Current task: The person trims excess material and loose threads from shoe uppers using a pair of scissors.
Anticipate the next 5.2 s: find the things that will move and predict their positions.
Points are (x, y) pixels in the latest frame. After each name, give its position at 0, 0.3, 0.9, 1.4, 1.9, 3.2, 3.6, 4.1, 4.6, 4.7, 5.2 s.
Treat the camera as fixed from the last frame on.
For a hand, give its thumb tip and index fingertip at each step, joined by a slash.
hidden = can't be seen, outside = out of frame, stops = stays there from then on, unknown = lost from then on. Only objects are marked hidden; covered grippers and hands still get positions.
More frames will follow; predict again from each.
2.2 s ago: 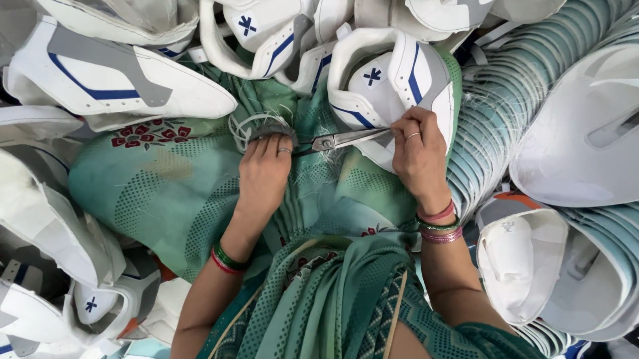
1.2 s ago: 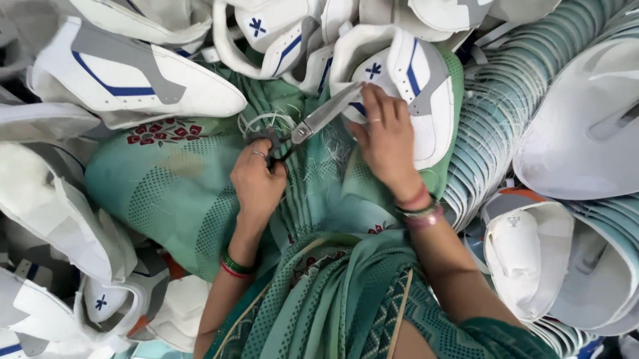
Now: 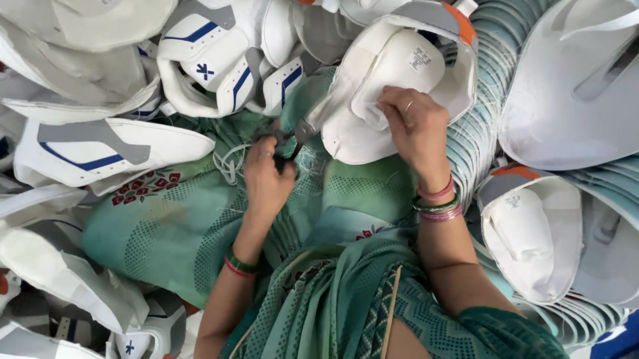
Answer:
metal scissors with black handles: (306, 130) (306, 138) (314, 137) (313, 142) (289, 54) (66, 190) outside (140, 199) (287, 187) (286, 182) (263, 189)
white shoe upper with grey and orange heel: (397, 82) (396, 84) (406, 84) (406, 84) (394, 101) (235, 95) (106, 139) (287, 61) (317, 61) (318, 59) (346, 26)
left hand: (285, 161)/(277, 136) (265, 155)/(265, 136) (274, 168)/(273, 144) (278, 165)/(277, 149) (338, 108)/(322, 95) (187, 167)/(162, 171) (80, 223)/(44, 231) (201, 212)/(164, 193) (255, 223)/(246, 196) (254, 222)/(247, 197) (245, 220)/(236, 198)
right hand: (380, 108)/(380, 103) (381, 107)/(382, 106) (394, 104)/(395, 102) (401, 98)/(402, 101) (412, 191)/(411, 181) (400, 108)/(428, 56) (312, 129)/(302, 88) (377, 71)/(340, 2) (419, 105)/(382, 60) (421, 106)/(381, 56) (459, 60)/outside

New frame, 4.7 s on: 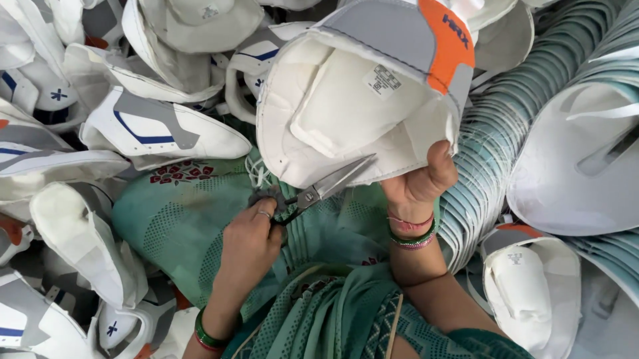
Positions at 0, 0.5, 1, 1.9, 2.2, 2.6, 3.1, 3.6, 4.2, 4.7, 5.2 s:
metal scissors with black handles: (309, 196) (286, 199) (295, 201) (316, 140) (306, 148) (252, 131) (267, 159) (242, 172) outside outside (142, 223)
white shoe upper with grey and orange heel: (364, 95) (396, 73) (395, 73) (374, 88) (370, 91) (364, 88) (367, 90) (387, 71) outside hidden hidden
white shoe upper with blue stripe and grey panel: (162, 130) (162, 130) (162, 130) (162, 130) (162, 130) (162, 130) (162, 130) (162, 130) (162, 130) (162, 130) (140, 128)
left hand: (272, 228)/(272, 203) (264, 224)/(261, 203) (265, 222)/(263, 203) (259, 138)/(260, 140) (245, 160)/(245, 147) (303, 166)/(286, 158) (251, 195)/(243, 180) (270, 200)/(270, 195) outside (71, 253)/(45, 258) (202, 229)/(181, 223)
right hand: (447, 148)/(418, 102) (487, 116)/(459, 58) (483, 112)/(458, 72) (442, 129)/(425, 92) (448, 121)/(430, 83) (421, 163)/(387, 111) (441, 140)/(377, 104) (401, 142)/(397, 111) (347, 191)/(343, 180) (312, 251)/(297, 254) (173, 152)/(163, 149)

